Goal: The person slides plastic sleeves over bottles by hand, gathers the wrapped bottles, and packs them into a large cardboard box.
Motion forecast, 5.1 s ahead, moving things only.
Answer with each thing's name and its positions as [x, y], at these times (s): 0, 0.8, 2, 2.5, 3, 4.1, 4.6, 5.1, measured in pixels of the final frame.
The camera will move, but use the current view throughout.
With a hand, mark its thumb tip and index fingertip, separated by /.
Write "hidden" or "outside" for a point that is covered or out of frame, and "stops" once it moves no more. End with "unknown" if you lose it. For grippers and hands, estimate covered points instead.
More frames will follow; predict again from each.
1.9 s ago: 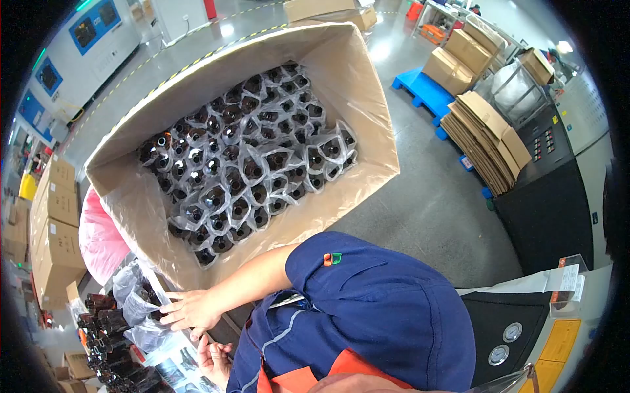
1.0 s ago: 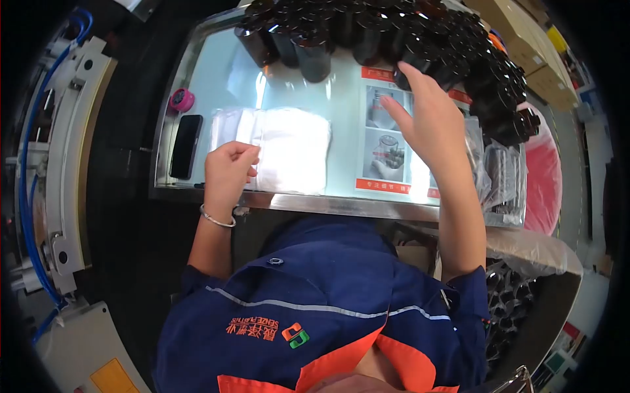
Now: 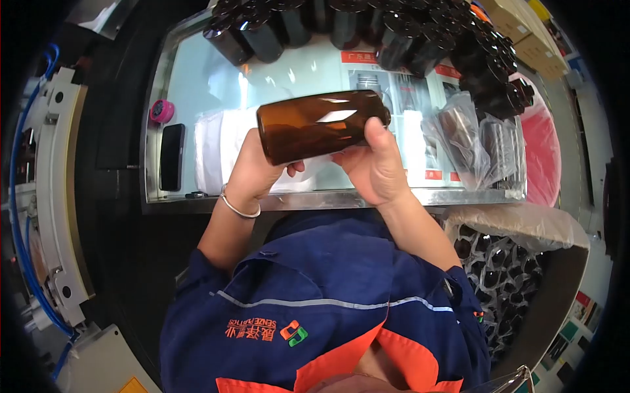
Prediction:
amber bottle: [320, 126] [348, 174] [446, 126] stops
amber bottle: hidden hidden [342, 119] [375, 140] [384, 141] hidden hidden hidden
amber bottle: hidden hidden hidden [408, 44] [408, 44] [374, 129] [375, 134] [410, 143]
clear plastic sleeve: [293, 175] [337, 163] [446, 126] stops
clear plastic sleeve: hidden hidden [297, 170] [330, 127] [382, 135] hidden hidden hidden
clear plastic sleeve: hidden hidden hidden hidden hidden [341, 168] [336, 179] [345, 154]
left hand: [304, 144]/[306, 142] [357, 223]/[361, 218] [308, 148]/[309, 144] [321, 174]/[322, 172] [345, 105]/[340, 113] [348, 145]/[352, 136] [354, 148]/[352, 126] [325, 138]/[337, 130]
right hand: [376, 117]/[336, 105] [350, 216]/[341, 163] [400, 140]/[386, 93] [363, 177]/[413, 113] [383, 169]/[383, 138] [436, 133]/[392, 110] [447, 154]/[407, 115] [409, 189]/[454, 123]

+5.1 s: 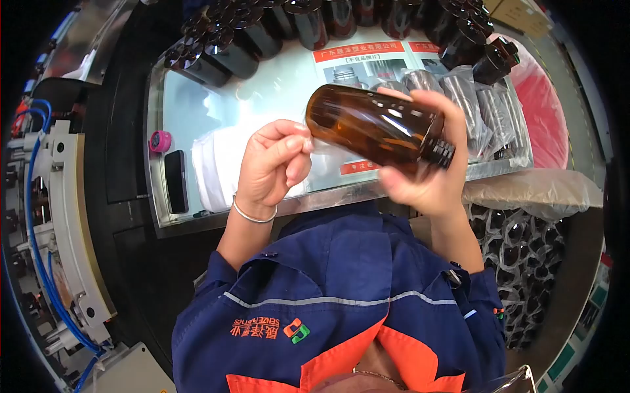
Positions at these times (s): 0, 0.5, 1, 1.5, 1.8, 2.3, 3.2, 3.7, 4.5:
amber bottle: hidden [395, 119] [395, 119] [395, 119] [395, 119] [395, 119] [398, 99] [450, 148] [478, 354]
amber bottle: [376, 128] [332, 125] [359, 112] [359, 112] [359, 112] [359, 112] [359, 112] [439, 144] [486, 337]
amber bottle: hidden [328, 22] [296, 32] [295, 34] [264, 140] [347, 162] [298, 119] [373, 123] [494, 319]
clear plastic sleeve: hidden [395, 118] [395, 118] [395, 118] [395, 118] [395, 118] [399, 100] [452, 149] hidden
clear plastic sleeve: [320, 152] [333, 125] [358, 110] [358, 110] [358, 110] [358, 110] [358, 110] [439, 144] hidden
clear plastic sleeve: hidden hidden [270, 158] [255, 157] [273, 183] [284, 157] [300, 120] [399, 140] hidden
left hand: [292, 141]/[301, 131] [291, 165]/[298, 161] [264, 159]/[254, 162] [244, 158]/[243, 161] [259, 159]/[254, 137] [275, 129]/[278, 118] [282, 105]/[307, 103] [353, 167]/[338, 90] [480, 331]/[471, 321]
right hand: [377, 175]/[412, 95] [334, 164]/[314, 137] [303, 30]/outside [300, 31]/[334, 0] [310, 111]/[290, 100] [320, 184]/[338, 123] [371, 112]/[403, 96] [425, 217]/[506, 164] [484, 358]/[488, 359]

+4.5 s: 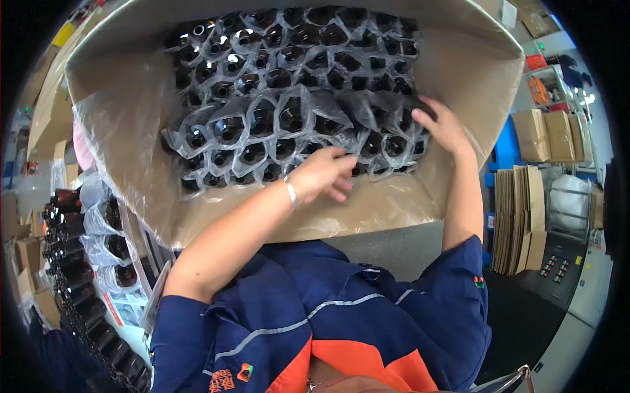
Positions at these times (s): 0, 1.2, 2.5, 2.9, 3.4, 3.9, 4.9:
amber bottle: hidden hidden [136, 365] [150, 374] [150, 371] [150, 377] [122, 359]
clear plastic sleeve: hidden hidden [178, 371] [178, 376] [177, 371] [147, 379] [121, 349]
left hand: [347, 151]/[340, 156] [177, 369]/[181, 370] [171, 380]/[173, 379] [174, 387]/[174, 385] [169, 380]/[167, 379] [155, 392]/[154, 391] [172, 373]/[176, 375]
right hand: [414, 115]/[422, 97] [125, 366]/[112, 357] [130, 378]/[122, 364] [136, 374]/[142, 374] [136, 371]/[141, 370] [165, 378]/[137, 387] [94, 329]/[78, 322]

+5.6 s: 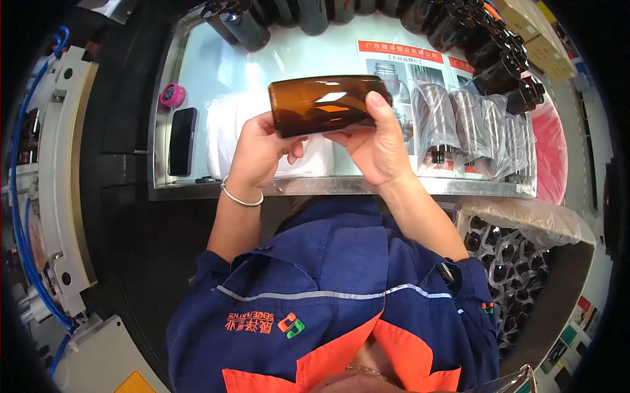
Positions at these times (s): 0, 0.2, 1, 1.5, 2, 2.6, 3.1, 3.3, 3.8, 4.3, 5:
amber bottle: [330, 105] [363, 101] [402, 102] [406, 111] stops
amber bottle: hidden hidden [332, 13] [308, 24] [302, 84] [317, 142] [335, 100] stops
amber bottle: hidden hidden hidden hidden hidden hidden [333, 13] [336, 13] [320, 59] [347, 121] [323, 92]
clear plastic sleeve: [310, 152] [299, 117] [402, 102] [406, 111] stops
clear plastic sleeve: hidden hidden hidden hidden [305, 142] [307, 132] [335, 100] stops
clear plastic sleeve: hidden hidden hidden hidden hidden hidden hidden hidden [305, 129] [307, 110] [322, 92]
left hand: [304, 130]/[302, 124] [271, 119]/[277, 114] [299, 120]/[284, 120] [288, 125]/[280, 132] [302, 122]/[297, 116] [315, 161]/[320, 158] [301, 134]/[291, 133] [292, 131]/[286, 134] [297, 124]/[295, 122] [288, 136]/[290, 135] [307, 80]/[323, 83]
right hand: [373, 93]/[334, 87] [397, 104]/[375, 88] [373, 148]/[373, 111] [296, 16]/outside [344, 75]/[324, 73] [312, 168]/[300, 114] [342, 50]/[354, 15] [334, 0]/outside [366, 47]/[346, 42] [337, 153]/[357, 92] [455, 107]/[483, 96]

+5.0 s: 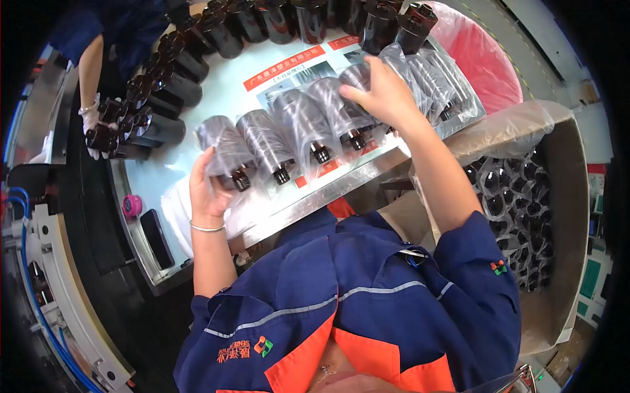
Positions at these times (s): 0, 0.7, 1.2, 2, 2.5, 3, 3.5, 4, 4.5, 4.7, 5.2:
amber bottle: [364, 88] [327, 129] [485, 214] [520, 264] hidden hidden hidden hidden hidden hidden hidden
amber bottle: [340, 111] [290, 138] [455, 185] [520, 239] hidden hidden hidden hidden hidden hidden hidden
amber bottle: [305, 126] [250, 152] [442, 158] [535, 218] hidden hidden hidden hidden hidden hidden hidden
amber bottle: [266, 145] [245, 145] [436, 161] [532, 192] hidden hidden hidden hidden hidden hidden hidden
amber bottle: [224, 152] [206, 157] [377, 98] [527, 172] hidden hidden hidden hidden hidden hidden hidden
amber bottle: hidden hidden hidden hidden hidden hidden [411, 27] [411, 27] [411, 27] [411, 27] [383, 28]
clear plastic sleeve: [364, 88] [330, 128] [498, 214] hidden hidden hidden hidden hidden hidden hidden hidden
clear plastic sleeve: [340, 111] [287, 140] [452, 185] hidden hidden hidden hidden hidden hidden hidden hidden
clear plastic sleeve: [305, 126] [248, 154] [427, 155] hidden hidden hidden hidden hidden hidden hidden hidden
clear plastic sleeve: [266, 145] [252, 140] [472, 167] hidden hidden hidden hidden hidden hidden hidden hidden
clear plastic sleeve: [224, 152] [207, 155] [396, 101] hidden hidden hidden hidden hidden hidden hidden hidden
left hand: [207, 151]/[221, 144] [271, 109]/[304, 98] [433, 127]/[455, 130] [502, 171]/[497, 193] [551, 251]/[568, 255] outside [98, 388]/[88, 353] [85, 383]/[75, 341] outside/[115, 371] [179, 198]/[187, 192] [197, 225]/[197, 226]
right hand: [340, 89]/[365, 59] [351, 110]/[317, 116] [512, 213]/[493, 185] [523, 274]/[507, 259] [529, 235]/[523, 234] [516, 170]/[511, 162] [483, 156]/[485, 151] [487, 171]/[491, 164] [472, 131]/[476, 117] [406, 59]/[422, 38] [389, 37]/[405, 13]

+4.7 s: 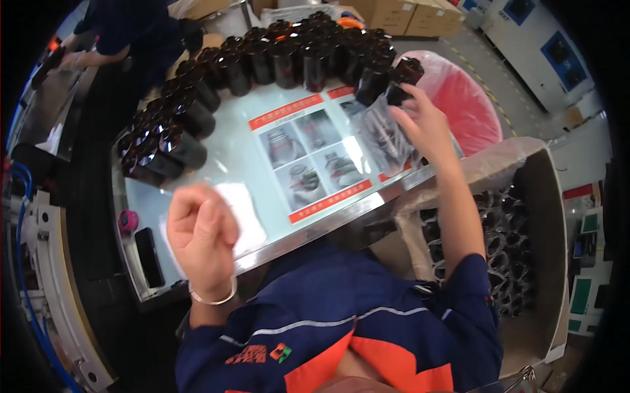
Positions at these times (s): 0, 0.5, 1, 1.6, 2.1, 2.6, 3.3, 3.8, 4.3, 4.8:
amber bottle: [404, 81] [375, 81] [340, 116] [289, 169] [240, 173] [284, 161] [245, 181] [246, 190] [321, 159] [336, 157]
clear plastic sleeve: hidden hidden [219, 213] [205, 222] [210, 224] [218, 221] [211, 212] [218, 216] [318, 157] [336, 157]
left hand: [202, 210]/[208, 207] [195, 247]/[194, 249] [223, 217]/[222, 221] [208, 216]/[208, 222] [218, 216]/[219, 217] [212, 221]/[208, 227] [222, 222]/[220, 223] [208, 223]/[214, 218] [220, 204]/[222, 203] [237, 219]/[231, 221]
right hand: [392, 112]/[407, 92] [380, 90]/[396, 67] [349, 134]/[347, 88] [291, 184]/[301, 136] [252, 176]/[262, 144] [291, 169]/[308, 136] [265, 178]/[266, 153] [262, 208]/[266, 161] [330, 190]/[322, 162] [198, 179]/[200, 136]

